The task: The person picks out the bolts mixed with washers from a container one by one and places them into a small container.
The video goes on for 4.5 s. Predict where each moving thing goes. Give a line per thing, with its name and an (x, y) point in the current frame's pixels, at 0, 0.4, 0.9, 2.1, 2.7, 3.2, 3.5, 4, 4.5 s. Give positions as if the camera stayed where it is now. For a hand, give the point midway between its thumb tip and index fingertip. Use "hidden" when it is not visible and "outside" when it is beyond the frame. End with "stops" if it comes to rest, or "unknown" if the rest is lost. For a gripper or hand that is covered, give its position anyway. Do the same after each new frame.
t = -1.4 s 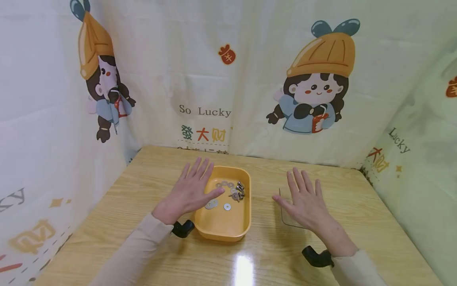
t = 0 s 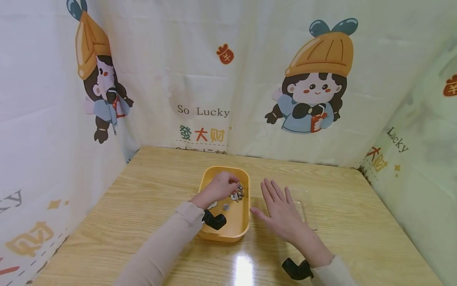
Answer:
thick silver bolt: hidden hidden hidden hidden (244, 193) (246, 188) (250, 188) (265, 189) (283, 195)
left hand: (239, 185) (239, 193) (239, 196) (246, 195) (246, 191) (246, 186) (252, 183) (266, 184) (282, 191)

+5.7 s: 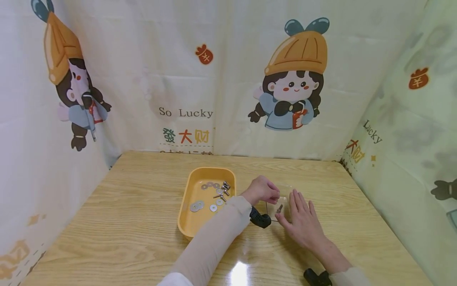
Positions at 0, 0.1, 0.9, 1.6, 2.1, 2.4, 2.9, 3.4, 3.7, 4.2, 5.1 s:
thick silver bolt: (280, 209) (275, 201) stops
left hand: (281, 196) (281, 195) (265, 185) (242, 176) (228, 181) (223, 187) (220, 197) (224, 197) (228, 197) (229, 197) (233, 194)
right hand: (285, 205) (285, 205) (284, 202) (259, 197) (244, 197) (237, 199) (229, 207) (228, 209) unknown

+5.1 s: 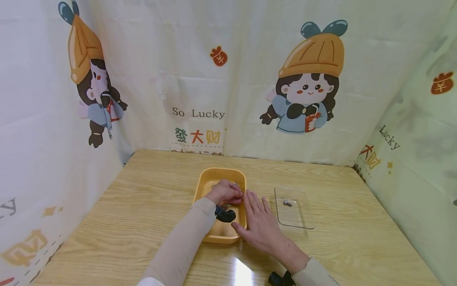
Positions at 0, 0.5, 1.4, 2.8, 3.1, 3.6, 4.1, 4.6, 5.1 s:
thin silver bolt: hidden hidden (242, 191) (265, 193) (272, 194) (282, 200) (286, 203) hidden hidden
left hand: (243, 196) (242, 194) (243, 190) (268, 188) (275, 191) (285, 197) (288, 200) (285, 197) (279, 190)

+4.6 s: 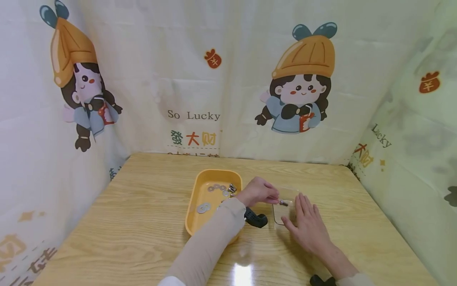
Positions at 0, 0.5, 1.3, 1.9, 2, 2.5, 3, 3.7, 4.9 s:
left hand: (280, 196) (274, 190) (252, 183) (234, 183) (232, 184) (222, 189) (223, 194) (233, 199) (239, 198)

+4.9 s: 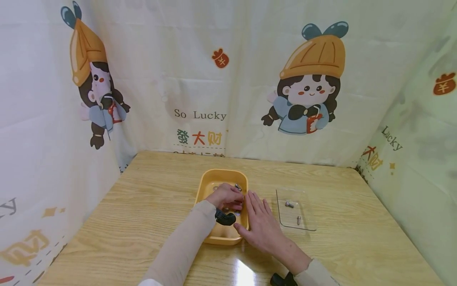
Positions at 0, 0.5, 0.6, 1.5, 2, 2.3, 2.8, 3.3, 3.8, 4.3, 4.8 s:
thin silver bolt: hidden (240, 200) (240, 199) (247, 194) (259, 196) (270, 198) (279, 204) (286, 205) (290, 210) hidden hidden
left hand: (244, 199) (243, 196) (243, 196) (251, 191) (264, 192) (274, 196) (283, 199) (289, 201) (290, 200) (285, 196) (276, 189)

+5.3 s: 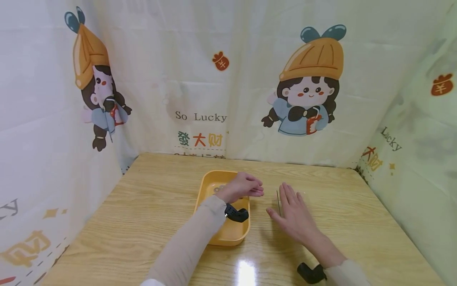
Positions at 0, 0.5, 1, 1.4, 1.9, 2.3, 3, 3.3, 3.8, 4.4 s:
left hand: (263, 186) (251, 184) (239, 185) (233, 189) (234, 191) (240, 194) (242, 194) (242, 196) stops
right hand: (275, 199) (259, 200) (249, 203) (243, 206) (241, 209) unknown

